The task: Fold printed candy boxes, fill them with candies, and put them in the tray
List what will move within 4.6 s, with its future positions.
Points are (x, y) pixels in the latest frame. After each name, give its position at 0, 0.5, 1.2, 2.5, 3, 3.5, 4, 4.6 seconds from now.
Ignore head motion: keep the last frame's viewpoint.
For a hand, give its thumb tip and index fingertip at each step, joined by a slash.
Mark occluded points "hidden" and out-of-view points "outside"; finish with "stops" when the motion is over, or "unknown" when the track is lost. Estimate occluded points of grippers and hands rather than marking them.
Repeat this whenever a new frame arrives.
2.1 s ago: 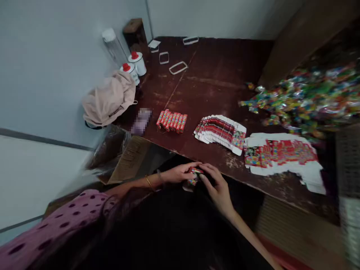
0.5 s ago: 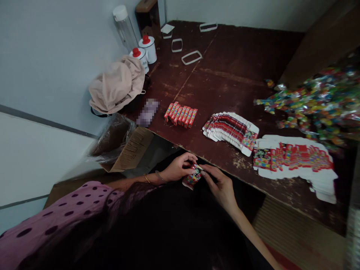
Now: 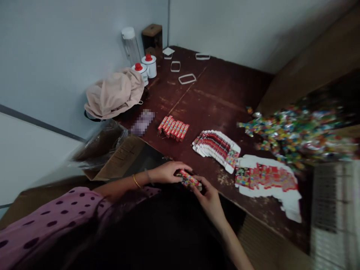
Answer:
red printed candy box: (190, 181) (198, 170) (194, 167) (182, 164) (189, 133) stops
red printed candy box: hidden hidden hidden hidden hidden (238, 167) (195, 178) (195, 190)
left hand: (184, 180)/(193, 174) (201, 180)/(201, 173) (201, 174)/(200, 167) (187, 169)/(190, 165) (180, 160)/(183, 151) (208, 168)/(210, 167) (203, 191)/(203, 179) (206, 200)/(201, 197)
right hand: (188, 185)/(187, 180) (262, 138)/(262, 141) (206, 162)/(201, 160) (186, 168)/(185, 157) (199, 131)/(197, 127) (232, 173)/(229, 168) (197, 177)/(195, 174) (199, 181)/(197, 181)

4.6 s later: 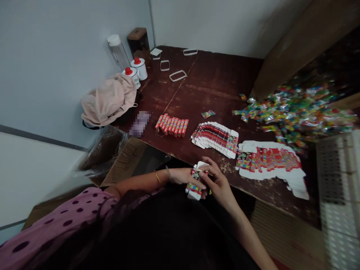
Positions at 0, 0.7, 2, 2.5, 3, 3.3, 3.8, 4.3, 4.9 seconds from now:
red printed candy box: (197, 181) (195, 183) (197, 192) (202, 194) (201, 195) (202, 193) (185, 181) (179, 159) (189, 164)
small clear candy packet: (208, 114) (208, 114) (208, 114) (208, 114) (208, 114) (208, 114) (208, 114) (206, 109) (194, 159)
left hand: (209, 190)/(204, 188) (196, 178)/(195, 170) (200, 182)/(196, 182) (206, 186)/(211, 197) (201, 193)/(208, 196) (202, 194)/(207, 198) (190, 183)/(193, 176) (181, 161)/(186, 157) (195, 174)/(196, 164)
right hand: (200, 173)/(198, 173) (199, 178)/(208, 170) (204, 188)/(203, 186) (217, 182)/(211, 178) (206, 185)/(202, 184) (207, 183)/(202, 183) (211, 154)/(208, 143) (204, 113)/(203, 113) (196, 162)/(193, 156)

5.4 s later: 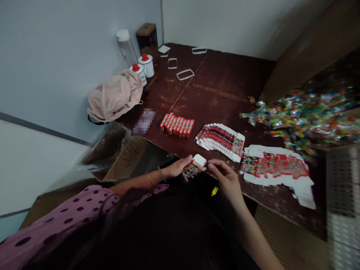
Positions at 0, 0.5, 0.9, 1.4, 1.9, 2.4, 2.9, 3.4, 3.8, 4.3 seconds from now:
row of red candy boxes: (177, 125) (177, 125) (177, 125) (177, 125) (176, 123) (177, 134) outside outside outside outside
red printed candy box: (193, 167) (193, 172) (190, 173) (185, 159) hidden hidden hidden hidden hidden hidden
left hand: (191, 156)/(199, 170) (197, 166)/(199, 172) (194, 171)/(199, 171) (189, 167)/(193, 159) (165, 119)/(166, 124) (164, 137)/(162, 128) outside outside outside outside
right hand: (209, 165)/(208, 163) (196, 168)/(195, 166) (198, 166)/(194, 163) (185, 164)/(187, 152) (185, 122)/(185, 127) (192, 139)/(193, 130) outside outside outside outside

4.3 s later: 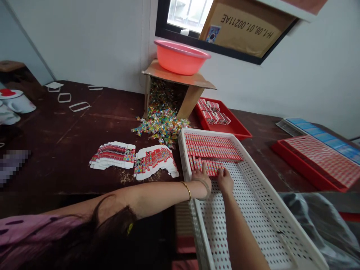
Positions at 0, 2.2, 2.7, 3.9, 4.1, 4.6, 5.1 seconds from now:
red printed candy box: hidden hidden (119, 156) (72, 212) (78, 215) (66, 247) (62, 246)
left hand: (205, 178)/(207, 170) (77, 214)/(90, 200) (76, 214)/(87, 203) (83, 216)/(86, 209) (87, 212)/(90, 200) (72, 233)/(76, 232) (70, 232)/(85, 224)
right hand: (220, 169)/(222, 168) (195, 155)/(190, 162) (117, 168)/(117, 166) (74, 204)/(80, 203) (82, 207)/(94, 196) (76, 230)/(82, 225) (67, 228)/(66, 231)

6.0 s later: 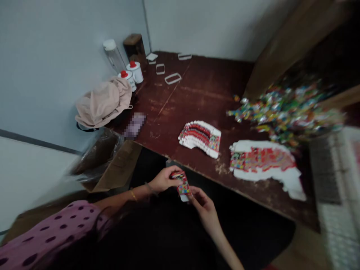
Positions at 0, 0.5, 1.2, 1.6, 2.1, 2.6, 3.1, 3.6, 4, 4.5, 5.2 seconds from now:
red printed candy box: (183, 184) (197, 173) (192, 165) (189, 171) (187, 171) (182, 174) (170, 131) (164, 123) stops
red printed candy box: hidden hidden hidden hidden hidden hidden (214, 142) (205, 149) (189, 169) (192, 181) (188, 205)
left hand: (184, 183)/(185, 173) (199, 180)/(203, 172) (197, 168)/(199, 164) (194, 162)/(197, 169) (193, 165)/(197, 165) (190, 172)/(191, 170) (172, 135)/(172, 132) (192, 140)/(193, 142) (198, 178)/(202, 164) (205, 191)/(201, 187) (192, 200)/(191, 199)
right hand: (190, 194)/(186, 189) (234, 112)/(237, 113) (202, 162)/(196, 160) (199, 169)/(198, 165) (196, 163)/(191, 159) (192, 173)/(187, 164) (207, 156)/(213, 143) (208, 165)/(205, 158) (196, 168)/(195, 163) (196, 176)/(194, 172) (197, 198)/(194, 194)

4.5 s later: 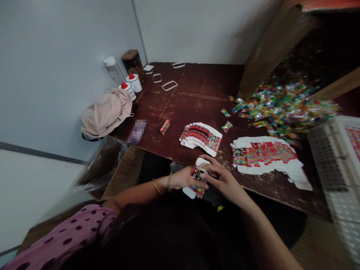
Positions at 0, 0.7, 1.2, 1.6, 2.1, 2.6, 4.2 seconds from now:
red printed candy box: (197, 180) (196, 204) (193, 204) (191, 198) (196, 180) (193, 163) (158, 130)
small clear candy packet: (227, 127) (227, 127) (227, 127) (227, 127) (224, 125) (200, 152) hidden
left hand: (210, 187)/(207, 185) (199, 198)/(198, 198) (197, 197)/(203, 191) (195, 197)/(200, 183) (198, 190)/(202, 183) (199, 173)/(198, 164) (163, 132)/(160, 126)
right hand: (200, 173)/(198, 170) (204, 196)/(201, 193) (198, 195)/(192, 195) (193, 205)/(192, 185) (219, 131)/(216, 129) (201, 154)/(203, 154) (168, 124)/(169, 119)

